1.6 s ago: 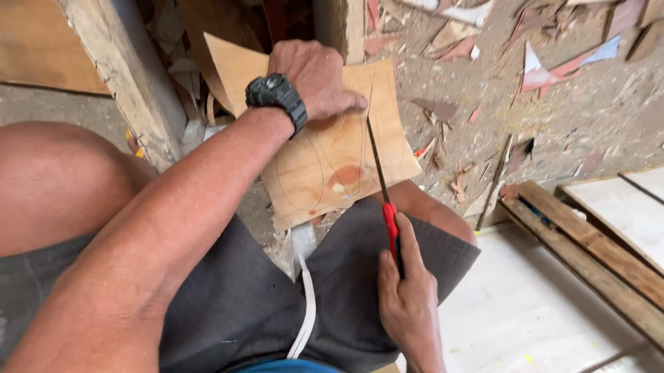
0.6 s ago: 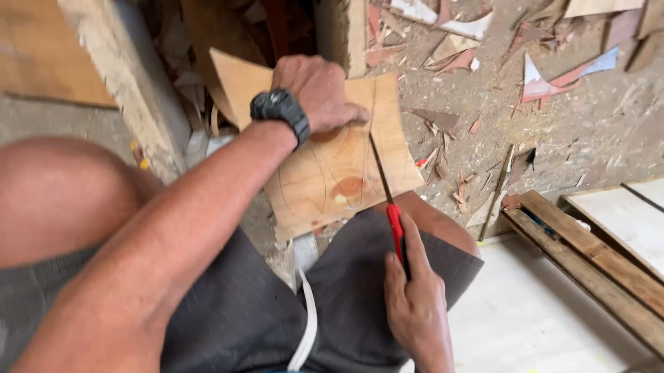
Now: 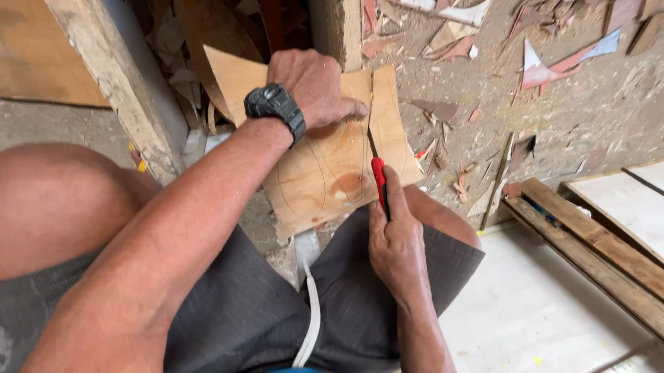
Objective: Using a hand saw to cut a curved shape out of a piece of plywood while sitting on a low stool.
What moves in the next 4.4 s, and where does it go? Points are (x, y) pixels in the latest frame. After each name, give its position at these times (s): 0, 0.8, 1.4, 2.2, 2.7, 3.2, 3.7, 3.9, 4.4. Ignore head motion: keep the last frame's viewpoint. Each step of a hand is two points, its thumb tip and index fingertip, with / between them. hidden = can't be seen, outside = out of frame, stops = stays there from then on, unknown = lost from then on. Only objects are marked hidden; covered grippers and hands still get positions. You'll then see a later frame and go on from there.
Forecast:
red-handled hand saw: (377, 163) (375, 180) (390, 217) (371, 153) (369, 122) (392, 186) (384, 146) stops
plywood piece with pencilled curves: (324, 143) (322, 146) (321, 142) (322, 145) (314, 110) (316, 109) (322, 111) (326, 116) (319, 102)
left hand: (371, 116)/(320, 104) (369, 116)/(318, 107) (368, 117)/(319, 106) (366, 113)/(323, 103) (363, 117)/(329, 37) (349, 126)/(331, 31) (357, 129)/(332, 32) (358, 83)/(339, 15) (352, 69)/(348, 33)
right hand: (375, 204)/(387, 165) (376, 225)/(387, 182) (391, 259)/(398, 220) (370, 187)/(380, 152) (367, 161)/(376, 120) (393, 234)/(402, 189) (382, 188)/(390, 144) (376, 189)/(390, 145) (373, 192)/(384, 146)

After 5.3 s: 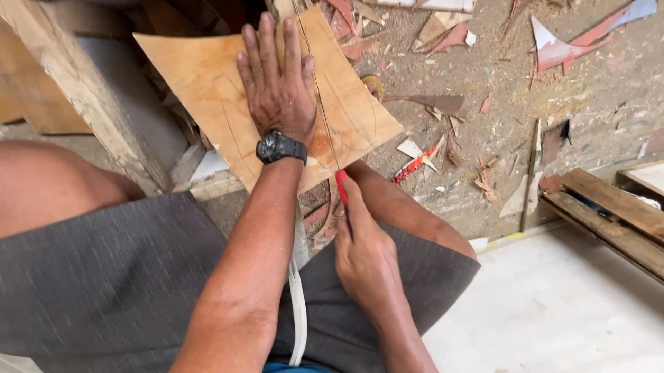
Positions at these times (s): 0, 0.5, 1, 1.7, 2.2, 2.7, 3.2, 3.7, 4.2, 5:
red-handled hand saw: (340, 175) (329, 137) (330, 146) (330, 126) (332, 145) (351, 202) (332, 143) (329, 130) (341, 167) (328, 145)
right hand: (341, 223)/(341, 175) (331, 187)/(335, 140) (339, 192)/(337, 143) (332, 174)/(332, 127) (343, 192)/(340, 148) (354, 242)/(352, 196) (336, 188)/(335, 143) (334, 174)/(332, 128) (345, 203)/(340, 164) (332, 189)/(335, 143)

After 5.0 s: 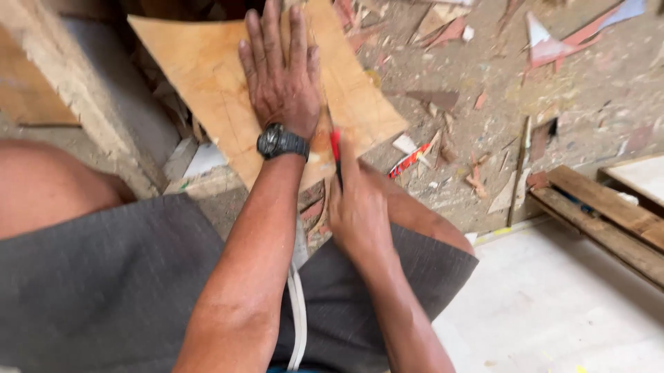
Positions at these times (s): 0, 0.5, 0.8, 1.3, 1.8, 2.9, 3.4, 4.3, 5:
red-handled hand saw: (335, 136) (344, 151) (342, 159) (337, 129) (353, 153) (344, 132) (334, 133) (341, 141) (342, 137)
plywood piece with pencilled curves: (275, 85) (276, 87) (275, 87) (278, 84) (277, 79) (278, 77) (274, 73) (275, 70) (275, 66)
left hand: (317, 45)/(299, 8) (320, 46)/(301, 6) (316, 46)/(297, 10) (316, 46)/(300, 8) (318, 42)/(301, 6) (316, 43)/(299, 5) (325, 67)/(312, 31) (321, 70)/(311, 33) (324, 74)/(324, 39)
right hand: (337, 181)/(343, 134) (348, 189)/(352, 148) (346, 201)/(347, 155) (343, 172)/(345, 125) (358, 195)/(354, 155) (347, 179)/(348, 134) (331, 173)/(339, 128) (344, 187)/(349, 140) (343, 193)/(347, 145)

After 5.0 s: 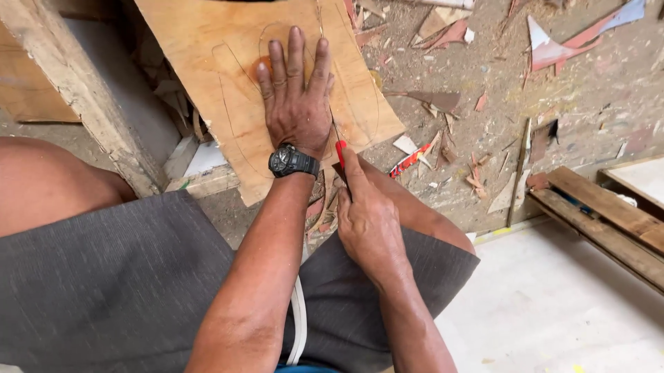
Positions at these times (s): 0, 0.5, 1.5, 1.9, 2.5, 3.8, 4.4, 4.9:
red-handled hand saw: (340, 146) (348, 178) (345, 156) (360, 194) (343, 158) (357, 188) (344, 162) (372, 205)
plywood piece with pencilled curves: (273, 76) (273, 93) (269, 75) (274, 74) (268, 85) (268, 91) (265, 82) (271, 83)
right hand: (343, 201)/(346, 153) (352, 223)/(351, 177) (357, 199)/(350, 159) (366, 246)/(364, 201) (350, 202)/(349, 156) (364, 230)/(359, 185) (353, 205)/(350, 163) (384, 247)/(374, 205)

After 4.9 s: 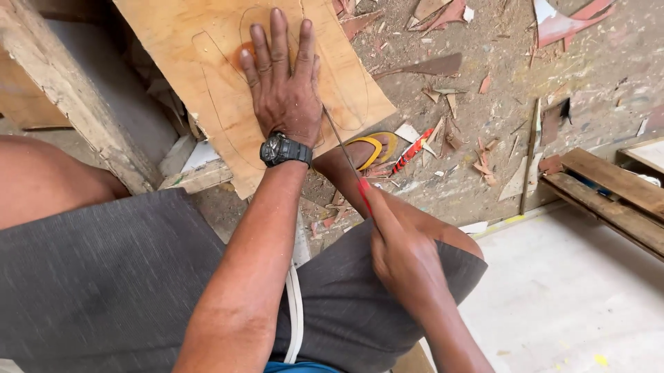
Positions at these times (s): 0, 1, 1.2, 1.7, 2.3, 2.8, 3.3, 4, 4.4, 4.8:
red-handled hand saw: (363, 184) (333, 136) (368, 198) (330, 126) (342, 141) (376, 200) (336, 127) (334, 141) (343, 141) (324, 121)
plywood piece with pencilled curves: (255, 64) (252, 67) (253, 63) (253, 62) (254, 59) (254, 60) (255, 57) (265, 67) (264, 65) (269, 36)
left hand: (307, 59)/(305, 21) (304, 58)/(303, 21) (308, 58)/(304, 18) (304, 58)/(301, 20) (307, 56)/(304, 18) (306, 56)/(303, 19) (308, 55)/(303, 18) (323, 77)/(310, 37) (323, 91)/(315, 53) (319, 59)/(309, 19)
right hand: (377, 228)/(365, 184) (345, 183)/(336, 137) (376, 238)/(370, 195) (342, 169)/(333, 126) (362, 196)/(348, 148) (387, 239)/(378, 196) (344, 175)/(337, 130) (343, 184)/(341, 137) (348, 179)/(347, 137) (324, 169)/(331, 122)

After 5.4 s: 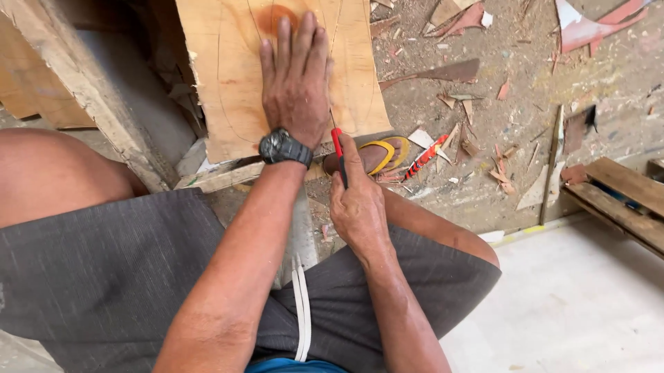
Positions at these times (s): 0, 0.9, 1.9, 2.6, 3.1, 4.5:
red-handled hand saw: (336, 134) (337, 124) (351, 182) (342, 142) (346, 145) (343, 130)
left hand: (324, 61)/(319, 27) (339, 29)/outside (343, 27)/outside (348, 26)/outside (339, 28)/outside (341, 29)/outside
right hand: (336, 179)/(339, 132) (335, 177)/(339, 131) (354, 230)/(353, 184) (342, 197)/(347, 149) (346, 191)/(352, 148) (348, 174)/(347, 126)

